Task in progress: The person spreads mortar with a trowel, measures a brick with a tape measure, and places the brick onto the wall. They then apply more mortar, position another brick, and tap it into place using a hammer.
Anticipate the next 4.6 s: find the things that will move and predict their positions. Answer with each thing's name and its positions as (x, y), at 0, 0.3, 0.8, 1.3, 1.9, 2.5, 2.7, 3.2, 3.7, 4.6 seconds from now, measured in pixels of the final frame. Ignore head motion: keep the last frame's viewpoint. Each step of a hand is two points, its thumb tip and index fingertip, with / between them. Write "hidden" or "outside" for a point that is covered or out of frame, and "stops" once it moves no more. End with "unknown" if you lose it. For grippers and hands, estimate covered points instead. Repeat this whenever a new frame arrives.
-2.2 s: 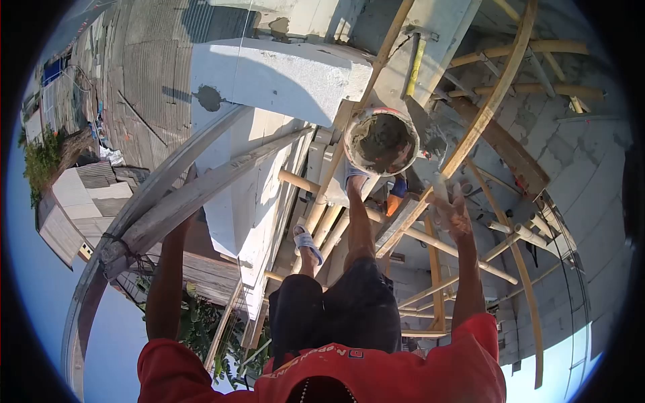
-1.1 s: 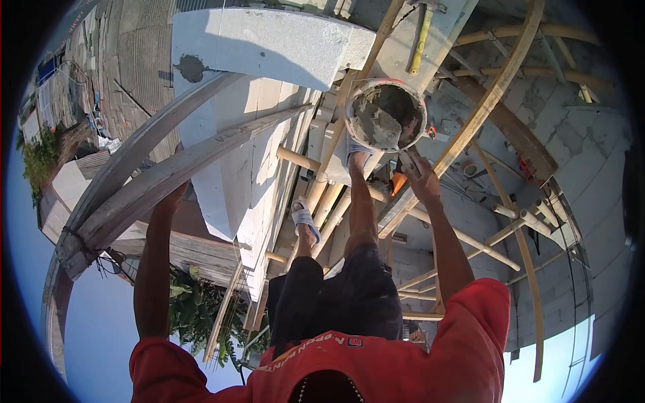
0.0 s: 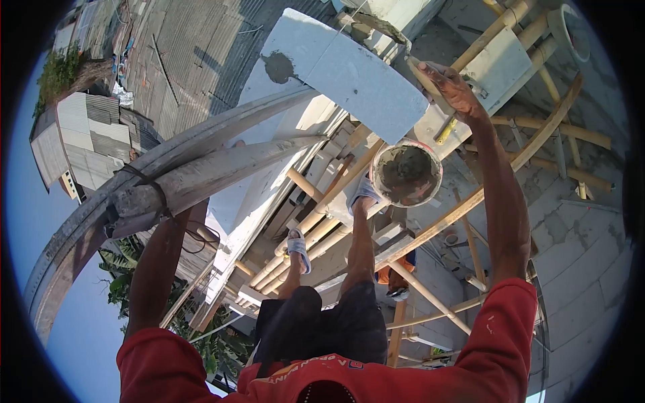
steel trowel with wooden handle: (405, 47) (416, 49) (399, 47) (414, 55) (459, 107) (407, 201) (399, 187) stops
yellow and black tape measure: hidden hidden hidden hidden hidden hidden hidden hidden (254, 272) (283, 255)
left hand: (189, 155)/(215, 135) (189, 156)/(215, 138) (192, 153)/(218, 136) (200, 145)/(227, 133) (218, 143)/(237, 145) (227, 161)/(222, 131) (225, 152)/(223, 132) (244, 142)/(238, 133) (243, 135)/(233, 121) (288, 255)/(282, 254)
right hand: (427, 77)/(418, 69) (430, 100)/(427, 71) (424, 106)/(415, 64) (434, 88)/(428, 73) (469, 150)/(466, 138) (408, 217)/(401, 221) (402, 220)/(406, 223) (376, 261)/(381, 262) (351, 269)/(355, 254) (305, 265)/(316, 256)

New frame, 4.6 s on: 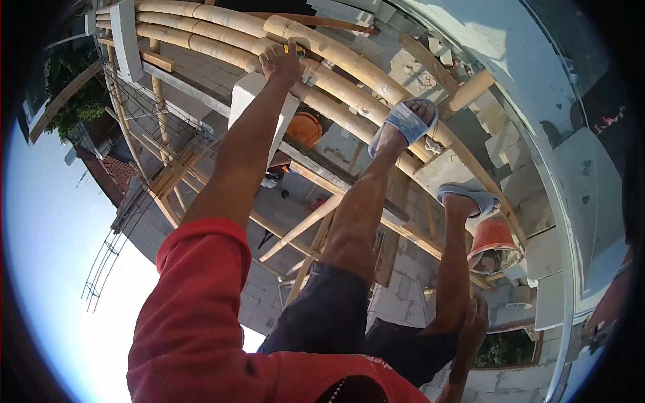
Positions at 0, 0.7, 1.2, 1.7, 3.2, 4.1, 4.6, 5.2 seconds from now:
yellow and black tape measure: (289, 49) (436, 220) (449, 372) (462, 386) (504, 372) (592, 320) (587, 324) (594, 301)
left hand: (298, 62)/(290, 44) (434, 225)/(418, 193) (446, 379)/(448, 349) (475, 390)/(465, 370) (504, 381)/(505, 371) (589, 326)/(595, 313) (582, 323)/(584, 322) (589, 307)/(593, 295)
right hand: (474, 301)/(477, 293) (448, 324)/(477, 310) (431, 374)/(457, 350) (451, 397)/(481, 376) (505, 382)/(509, 371) (475, 341)/(474, 335) stops

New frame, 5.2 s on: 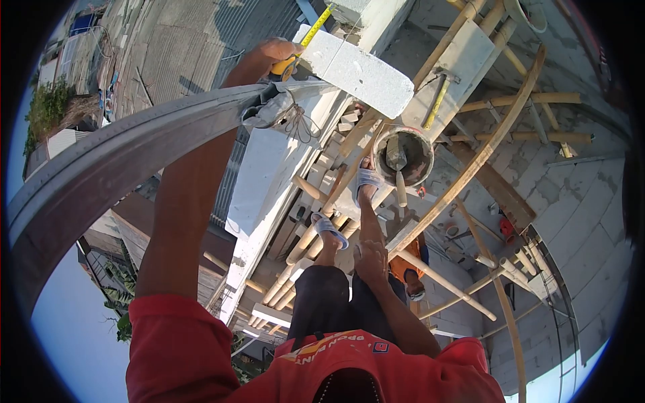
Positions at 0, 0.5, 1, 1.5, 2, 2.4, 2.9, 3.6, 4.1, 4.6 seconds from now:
yellow and black tape measure: (284, 65) (285, 65) (281, 66) (196, 157) (263, 299) (280, 307) (301, 286) (331, 288) (339, 247) (386, 130)
left hand: (301, 48)/(293, 58) (304, 47)/(295, 58) (297, 43)/(298, 51) (190, 134)/(203, 134) (253, 296)/(266, 284) (280, 308)/(280, 291) (315, 289)/(318, 274) (354, 293)/(350, 276) (351, 265)/(347, 239) (396, 142)/(387, 104)
right hand: (356, 249)/(359, 246) (356, 249)/(359, 246) (357, 251)/(360, 246) (345, 262)/(349, 255) (331, 275)/(337, 269) (339, 285)/(350, 276) (350, 279)/(359, 273) (350, 275)/(355, 271) (357, 270)/(361, 268) (361, 268)/(364, 264)

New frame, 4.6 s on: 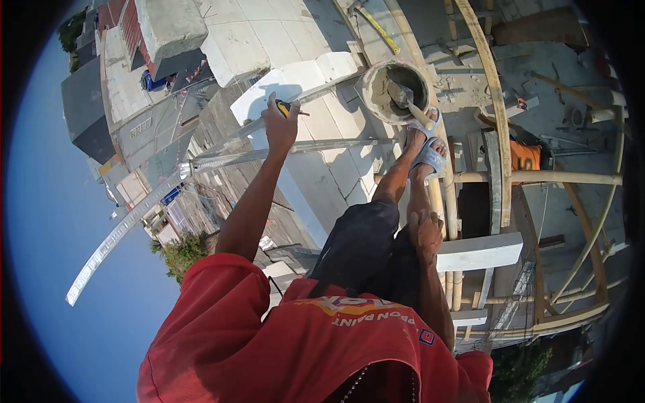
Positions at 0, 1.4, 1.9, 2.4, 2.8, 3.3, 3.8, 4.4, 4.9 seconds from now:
yellow and black tape measure: (283, 109) (273, 91) stops
left hand: (300, 105)/(274, 97) (278, 79)/(247, 68) (375, 151)/(378, 135) (402, 244)/(403, 208) (416, 222)/(406, 202) (409, 212)/(403, 199) (402, 208)/(400, 197) stops
right hand: (414, 216)/(424, 211) (425, 237)/(445, 233) (400, 249)/(419, 246) (397, 256)/(413, 252) (398, 254)/(408, 252) (398, 250)/(406, 248) (397, 247)/(405, 244) (438, 158)/(447, 145) (434, 149)/(443, 140)

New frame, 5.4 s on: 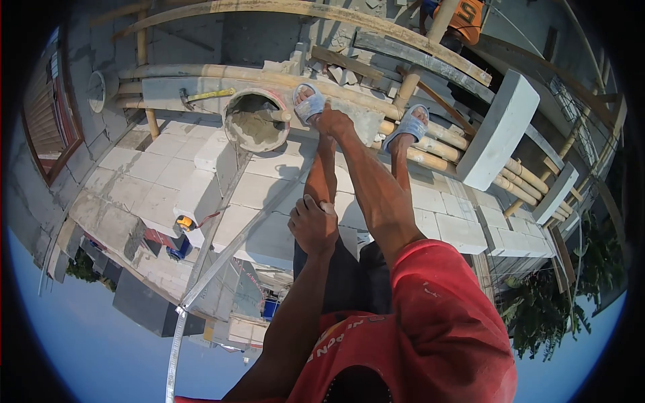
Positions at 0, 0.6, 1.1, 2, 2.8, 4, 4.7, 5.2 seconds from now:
left hand: (322, 204)/(308, 200) (326, 205)/(312, 200) (331, 206)/(317, 201) (333, 203)/(317, 200) (328, 206)/(315, 202) (320, 206)/(306, 198) (310, 206)/(297, 196) (309, 205)/(295, 196)
right hand: (321, 121)/(332, 101) (339, 120)/(343, 108) (376, 172)/(385, 158) (387, 226)/(405, 213) (389, 226)/(405, 214) (389, 146)/(383, 128) (325, 99)/(324, 82) (319, 91)/(318, 81)

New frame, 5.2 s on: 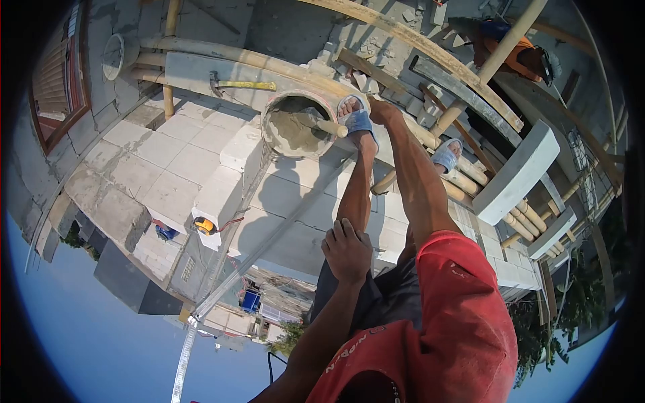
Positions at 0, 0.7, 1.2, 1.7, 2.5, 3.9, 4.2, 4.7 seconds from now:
left hand: (357, 232)/(344, 221) (357, 233)/(345, 221) (363, 232)/(351, 222) (365, 232)/(356, 223) stops
right hand: (371, 108)/(370, 97) (369, 114)/(368, 99) (401, 266)/(423, 243) (408, 253)/(426, 243) (410, 253)/(427, 242) (395, 129)/(383, 108) (397, 125)/(384, 105) (394, 123)/(384, 103)

